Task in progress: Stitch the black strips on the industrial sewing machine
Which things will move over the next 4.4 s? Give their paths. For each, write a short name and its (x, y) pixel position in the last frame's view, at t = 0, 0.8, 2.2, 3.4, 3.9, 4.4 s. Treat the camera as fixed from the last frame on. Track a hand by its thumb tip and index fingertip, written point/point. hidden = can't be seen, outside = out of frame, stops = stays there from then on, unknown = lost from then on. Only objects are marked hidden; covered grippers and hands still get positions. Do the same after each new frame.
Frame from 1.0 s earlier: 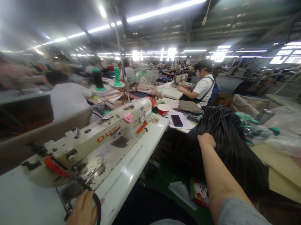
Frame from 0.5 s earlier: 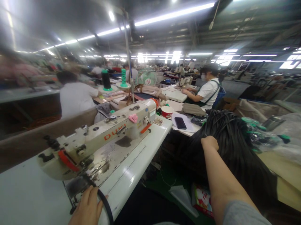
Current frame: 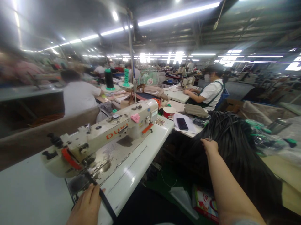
black strip: (104, 199) (106, 199) (78, 170) (72, 156) (72, 156) (69, 155)
black strip: hidden (186, 149) (121, 179) (98, 190) (97, 187) (96, 184)
small thread snips: (208, 139) (183, 152) (127, 189) hidden hidden hidden
left hand: (96, 198)/(100, 185) (95, 197)/(100, 185) (93, 190)/(98, 182) (80, 167)/(79, 156) (83, 166)/(82, 155) (80, 165)/(83, 156)
right hand: (199, 139)/(201, 139) (178, 146)/(176, 151) (126, 191)/(126, 188) (108, 198)/(99, 190) (102, 193)/(98, 186) (103, 192)/(99, 184)

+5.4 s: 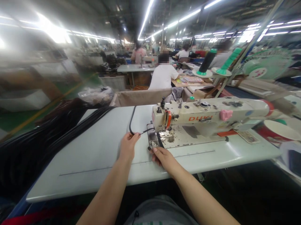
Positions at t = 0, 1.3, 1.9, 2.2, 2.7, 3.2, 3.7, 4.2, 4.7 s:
black strip: (131, 122) hidden (52, 153) hidden hidden hidden hidden hidden hidden
black strip: (160, 142) (158, 137) (157, 131) (157, 132) (158, 137) (159, 140) stops
small thread snips: (151, 150) (162, 158) (162, 157) (163, 157) (160, 159) (162, 161) stops
right hand: (152, 146)/(150, 153) (165, 156)/(162, 146) (163, 154)/(162, 145) (164, 155)/(161, 145) (165, 157)/(162, 146) (167, 160)/(163, 147) (167, 160)/(163, 147) (168, 161)/(163, 147) (169, 159)/(162, 147)

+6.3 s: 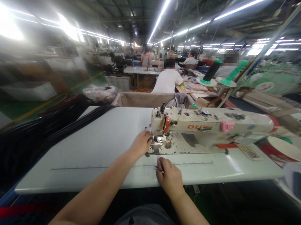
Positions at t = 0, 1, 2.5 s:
black strip: (152, 134) (144, 118) (142, 129)
small thread snips: (159, 168) (160, 169) (168, 164)
left hand: (151, 139)/(154, 136) (152, 138)/(153, 138) (158, 155)/(157, 151)

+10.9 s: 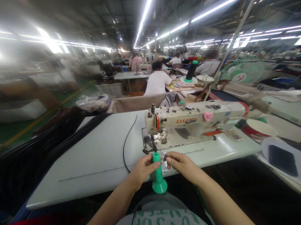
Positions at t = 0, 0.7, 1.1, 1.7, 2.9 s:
empty green thread cone: (158, 173) (161, 178) (162, 177) (155, 180) (149, 180)
small thread snips: (164, 156) (175, 151) (180, 155) (169, 175) (176, 152)
left hand: (161, 162)/(162, 159) (165, 169)/(164, 166) (165, 169)/(165, 164) (157, 165)/(160, 162) (155, 176)/(156, 169)
right hand: (165, 157)/(167, 165) (165, 153)/(168, 157) (174, 159)/(176, 164) (162, 181)/(167, 184) (171, 152)/(172, 154)

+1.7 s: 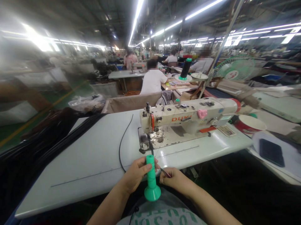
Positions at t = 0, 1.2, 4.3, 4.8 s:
empty green thread cone: (151, 179) (145, 180) hidden hidden
small thread snips: (166, 173) (172, 150) hidden hidden
left hand: (153, 164)/(156, 161) (151, 175)/(153, 168) unknown
right hand: (159, 179)/(163, 182) (168, 151)/(168, 152) unknown

